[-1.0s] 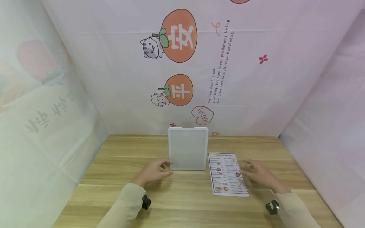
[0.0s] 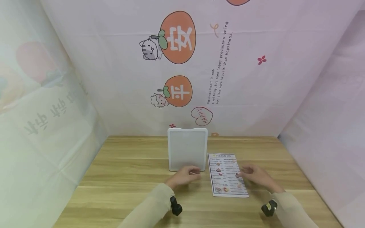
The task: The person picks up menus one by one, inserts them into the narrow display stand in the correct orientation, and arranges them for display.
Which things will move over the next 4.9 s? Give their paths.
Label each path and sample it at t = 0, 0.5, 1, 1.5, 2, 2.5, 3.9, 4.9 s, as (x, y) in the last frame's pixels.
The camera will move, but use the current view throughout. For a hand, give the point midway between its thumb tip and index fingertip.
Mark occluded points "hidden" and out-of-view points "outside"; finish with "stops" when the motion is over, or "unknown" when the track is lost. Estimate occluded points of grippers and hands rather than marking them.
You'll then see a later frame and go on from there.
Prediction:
printed dim sum menu sheet: (227, 174) (227, 174) (227, 174) (227, 174) (228, 175) (230, 170) (223, 137) (206, 107)
left hand: (205, 173) (213, 173) (216, 173) (217, 173) (219, 174) (219, 171) (210, 139) (190, 109)
right hand: (245, 171) (244, 172) (243, 173) (243, 173) (242, 173) (245, 167) (239, 141) (222, 111)

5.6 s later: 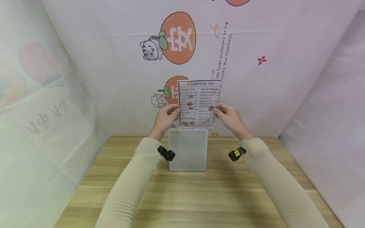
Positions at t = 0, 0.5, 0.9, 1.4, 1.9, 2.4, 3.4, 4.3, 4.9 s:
printed dim sum menu sheet: (198, 104) (195, 105) (192, 104) (188, 106) (187, 108) (188, 112) (188, 119) (189, 123) (188, 126)
left hand: (184, 108) (182, 109) (179, 109) (175, 110) (175, 112) (175, 115) (175, 120) (175, 124) (175, 126)
right hand: (215, 109) (213, 109) (210, 108) (206, 109) (205, 112) (206, 116) (207, 121) (208, 126) (207, 128)

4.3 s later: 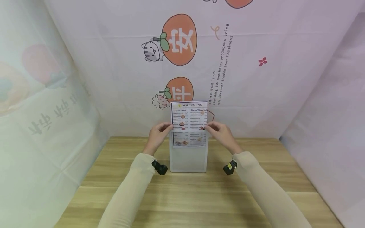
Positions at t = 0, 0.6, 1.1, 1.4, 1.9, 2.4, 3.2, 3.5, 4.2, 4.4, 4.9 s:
printed dim sum menu sheet: (189, 124) (189, 127) (189, 129) (189, 129) (189, 129) (188, 129) (188, 134) stops

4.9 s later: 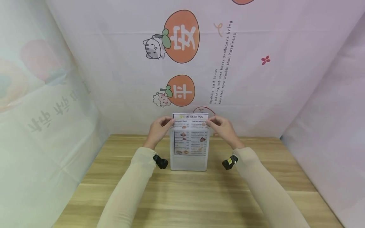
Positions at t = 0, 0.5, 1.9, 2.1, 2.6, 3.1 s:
printed dim sum menu sheet: (190, 135) (190, 139) (190, 141) (191, 141) (191, 144) (190, 147)

